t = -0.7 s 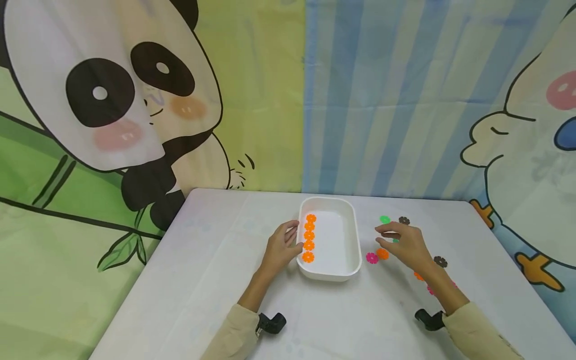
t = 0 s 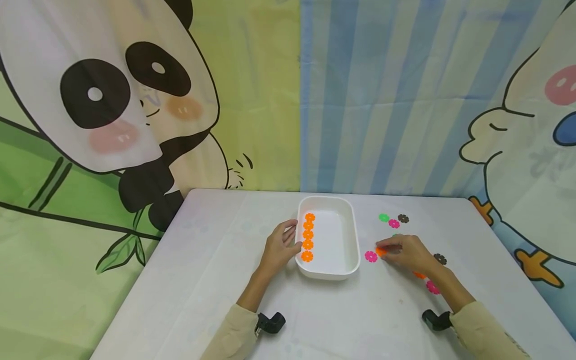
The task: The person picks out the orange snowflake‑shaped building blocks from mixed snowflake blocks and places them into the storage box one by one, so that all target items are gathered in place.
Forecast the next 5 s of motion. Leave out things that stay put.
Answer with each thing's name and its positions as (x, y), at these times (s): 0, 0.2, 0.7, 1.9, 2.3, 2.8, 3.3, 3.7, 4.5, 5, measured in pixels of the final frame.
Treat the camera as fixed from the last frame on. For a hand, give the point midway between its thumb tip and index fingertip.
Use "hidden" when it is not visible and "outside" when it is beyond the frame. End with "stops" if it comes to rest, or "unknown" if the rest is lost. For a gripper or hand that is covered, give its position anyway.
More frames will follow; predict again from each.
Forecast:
orange snowflake block: (381, 251) (381, 251) (383, 251) (322, 192) (315, 198) (318, 213) (320, 216) stops
right hand: (379, 253) (379, 253) (380, 251) (320, 194) (312, 200) (315, 215) (316, 217) (315, 209) (393, 211) (426, 255)

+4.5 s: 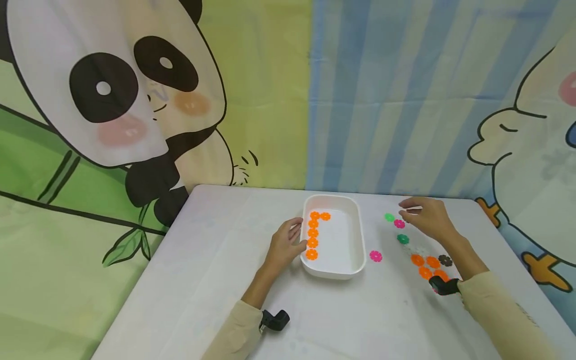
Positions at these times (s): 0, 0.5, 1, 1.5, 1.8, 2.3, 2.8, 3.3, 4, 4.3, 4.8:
orange snowflake block: (433, 262) (433, 262) (433, 262) (434, 261) (434, 260) (432, 260) (430, 253) (403, 234) (344, 222) (332, 222) (326, 225)
right hand: (399, 211) (432, 256) (431, 265) (427, 265) (428, 264) (429, 264) (426, 256) (402, 238) (341, 224) (328, 224) (322, 226)

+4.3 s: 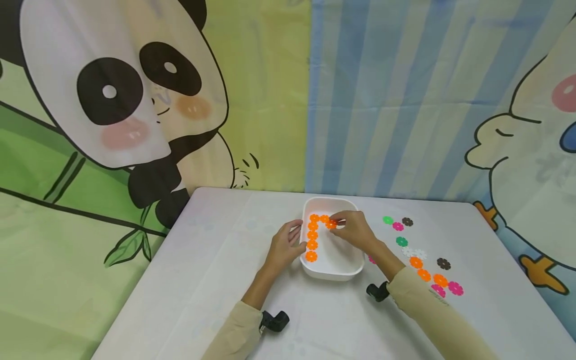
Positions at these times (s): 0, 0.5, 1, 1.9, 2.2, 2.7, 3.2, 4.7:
right hand: (328, 226) (322, 228) (321, 228) (391, 230) (416, 252) (414, 265) stops

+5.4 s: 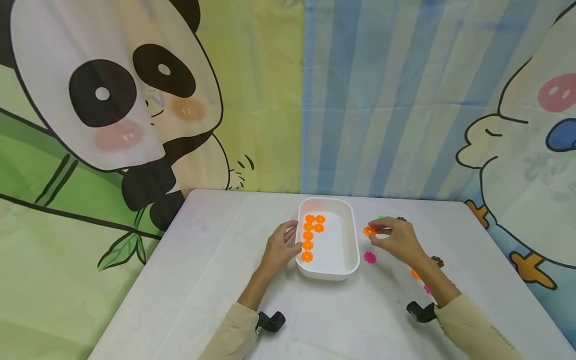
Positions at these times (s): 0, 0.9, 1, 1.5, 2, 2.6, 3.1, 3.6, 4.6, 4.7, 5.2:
orange snowflake block: (370, 231) (320, 234) stops
right hand: (369, 234) (317, 235) (316, 237) (315, 237) (321, 233) (390, 236) (432, 276) (438, 285) (431, 282) stops

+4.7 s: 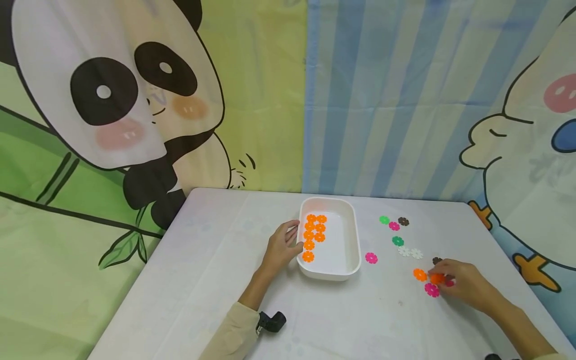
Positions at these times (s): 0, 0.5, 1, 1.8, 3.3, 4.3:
orange snowflake block: (436, 278) (437, 278) (431, 265) (373, 235) (321, 245) (321, 246)
right hand: (433, 284) (433, 284) (429, 270) (374, 240) (318, 250) (318, 248)

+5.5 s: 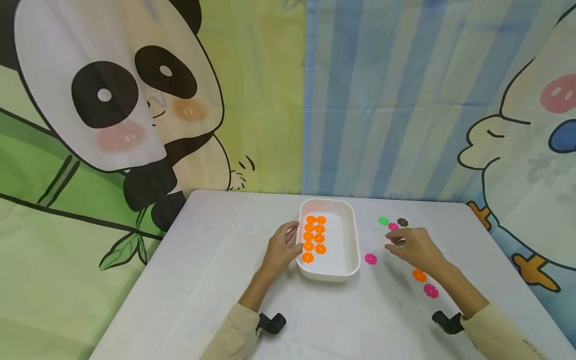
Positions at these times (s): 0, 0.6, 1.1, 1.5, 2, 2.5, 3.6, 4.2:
orange snowflake block: (419, 275) (419, 273) (419, 272) (419, 273) (416, 271) (411, 267) (347, 240) (324, 256)
right hand: (384, 245) (416, 278) (415, 279) (413, 278) (412, 279) (406, 271) (346, 244) (319, 258)

